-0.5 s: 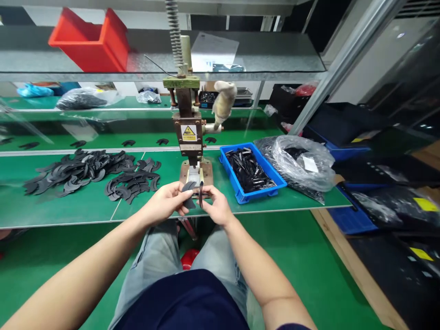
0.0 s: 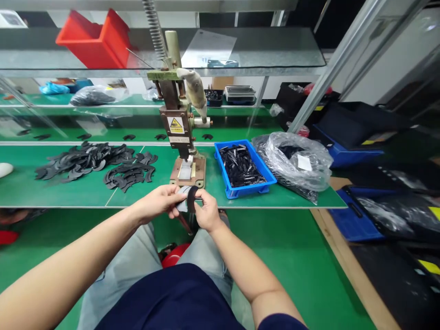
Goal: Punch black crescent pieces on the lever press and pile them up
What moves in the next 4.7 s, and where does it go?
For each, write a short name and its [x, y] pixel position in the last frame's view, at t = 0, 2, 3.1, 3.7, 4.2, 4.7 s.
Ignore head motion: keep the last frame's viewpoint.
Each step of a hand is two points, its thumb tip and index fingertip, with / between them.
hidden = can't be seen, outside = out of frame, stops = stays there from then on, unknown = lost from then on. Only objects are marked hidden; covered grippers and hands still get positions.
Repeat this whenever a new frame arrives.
black crescent assembly: [188, 198] hidden hidden [169, 127] stops
small black clip: hidden hidden [234, 163] [168, 184] [167, 187] [173, 175]
left hand: [192, 194]/[179, 200] [172, 197]/[170, 201] [169, 194]/[169, 196] [170, 198]/[173, 189] [172, 191]/[176, 195] [171, 202]/[176, 202]
right hand: [191, 200]/[191, 200] [239, 129]/[242, 129] [233, 171]/[234, 164] [182, 194]/[179, 184] [177, 197]/[173, 187] [173, 198]/[166, 191]

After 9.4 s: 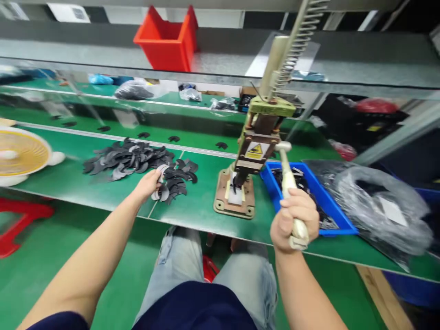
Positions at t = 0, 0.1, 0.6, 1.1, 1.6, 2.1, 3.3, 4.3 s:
tape-wrapped press lever: [290, 191] [293, 193] [292, 191] [292, 191] [293, 191] [293, 191] [335, 142] [335, 142]
black crescent piece: [236, 184] [236, 184] [236, 184] [236, 184] [236, 184] [236, 184] [220, 221] [223, 230]
black crescent piece: [162, 171] [181, 174] [226, 184] [227, 184] [229, 183] [229, 183] [209, 218] [221, 231]
left hand: [165, 169]/[165, 177] [181, 172]/[179, 181] [232, 183]/[224, 188] [234, 185]/[225, 189] [236, 185]/[229, 188] [234, 186]/[230, 188] [215, 216]/[211, 224] [222, 222]/[217, 221]
right hand: [284, 212]/[285, 215] [285, 213]/[286, 216] [284, 215]/[284, 217] [286, 215]/[286, 217] [287, 216]/[286, 216] [288, 215]/[287, 215] [217, 220]/[219, 221] [230, 234]/[225, 228]

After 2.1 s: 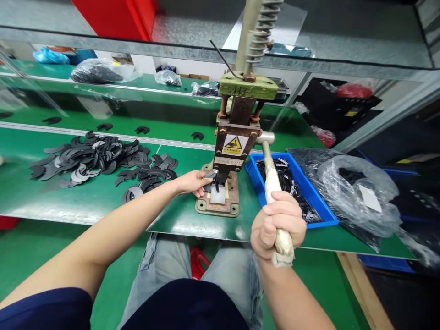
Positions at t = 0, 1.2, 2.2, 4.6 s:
tape-wrapped press lever: [274, 191] [329, 129] stops
black crescent piece: [217, 183] [194, 229] [195, 242] hidden
black crescent piece: [210, 178] [179, 228] [196, 240] hidden
left hand: [215, 182]/[211, 183] [185, 227]/[185, 233] [195, 231]/[192, 227] [202, 224]/[198, 220]
right hand: [268, 222]/[267, 220] [192, 226]/[195, 227] [206, 242]/[201, 235] [289, 181]/[296, 185]

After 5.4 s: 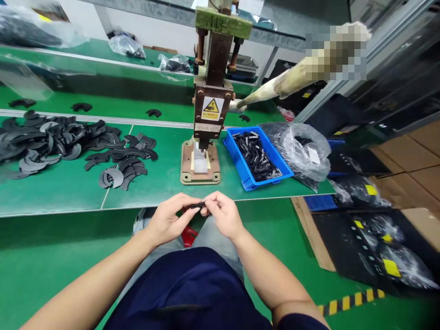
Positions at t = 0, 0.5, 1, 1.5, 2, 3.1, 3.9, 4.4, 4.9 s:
tape-wrapped press lever: [299, 76] [299, 76] [299, 76] [275, 133] [249, 145] [250, 145] [250, 148] stops
small black clip: [197, 205] [195, 206] [190, 163] [201, 156] [201, 155] [201, 155] [201, 155] [201, 155] hidden
black crescent piece: hidden hidden hidden hidden hidden [166, 142] [197, 150] [198, 150] [201, 150]
left hand: [195, 209]/[202, 201] [194, 210]/[199, 203] [187, 165]/[188, 163] [194, 157]/[200, 158] [155, 167]/[154, 161] [170, 146]/[170, 144] [202, 151]/[192, 153] [202, 150]/[196, 151] [204, 154]/[199, 153]
right hand: [206, 199]/[204, 204] [204, 200]/[203, 205] [254, 143]/[264, 122] [260, 125]/[260, 132] [240, 162]/[243, 166] [240, 163]/[243, 167] [240, 165]/[243, 169] stops

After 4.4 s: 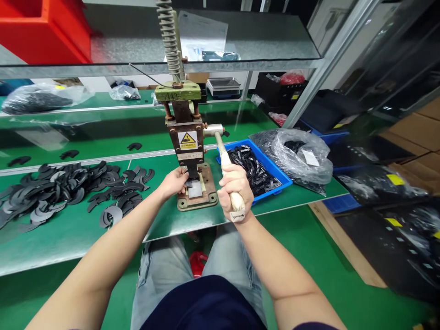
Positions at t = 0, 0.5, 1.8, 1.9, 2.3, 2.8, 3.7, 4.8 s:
tape-wrapped press lever: [228, 171] [229, 172] [220, 166] [220, 165] [220, 166] [222, 167] [222, 167] [238, 109]
black crescent piece: [186, 176] [189, 175] [182, 178] [182, 178] [182, 178] [182, 178] [182, 178] [179, 185]
black crescent piece: hidden hidden hidden hidden hidden [142, 183] [181, 177] [176, 184]
left hand: [192, 174]/[187, 175] [195, 176]/[191, 176] [131, 197]/[127, 194] [128, 196]/[128, 194] [139, 193]/[131, 192] [145, 188]/[145, 186] [186, 178]/[181, 180] [184, 179]/[176, 184]
right hand: [219, 190]/[223, 192] [218, 191]/[223, 191] [217, 186]/[223, 188] [217, 186]/[222, 188] [217, 186]/[222, 188] [219, 186]/[222, 189] [218, 188]/[223, 189] [230, 146]/[238, 127]

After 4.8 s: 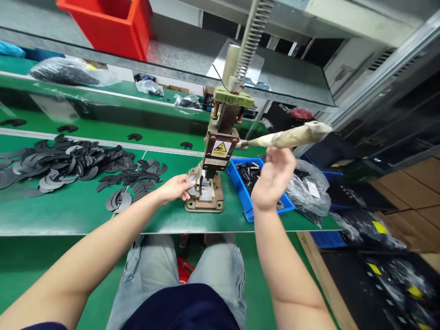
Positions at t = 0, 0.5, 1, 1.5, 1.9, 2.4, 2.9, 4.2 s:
black crescent piece: [199, 186] [202, 215] [203, 211] [212, 212] [211, 222] [245, 171] hidden [258, 155]
black crescent piece: [192, 184] [193, 210] [199, 212] [206, 211] [204, 221] hidden hidden hidden
left hand: [201, 182]/[191, 185] [202, 210]/[189, 212] [200, 210]/[191, 211] [210, 213]/[194, 220] [209, 217]/[206, 219] [194, 225]/[187, 229] [194, 224]/[187, 229] [213, 229]/[212, 225]
right hand: [264, 165]/[273, 150] [200, 212]/[200, 212] [204, 218]/[202, 217] [208, 224]/[204, 221] [214, 225]/[211, 220] [249, 167]/[246, 167] [260, 161]/[262, 160] [250, 209]/[245, 205]

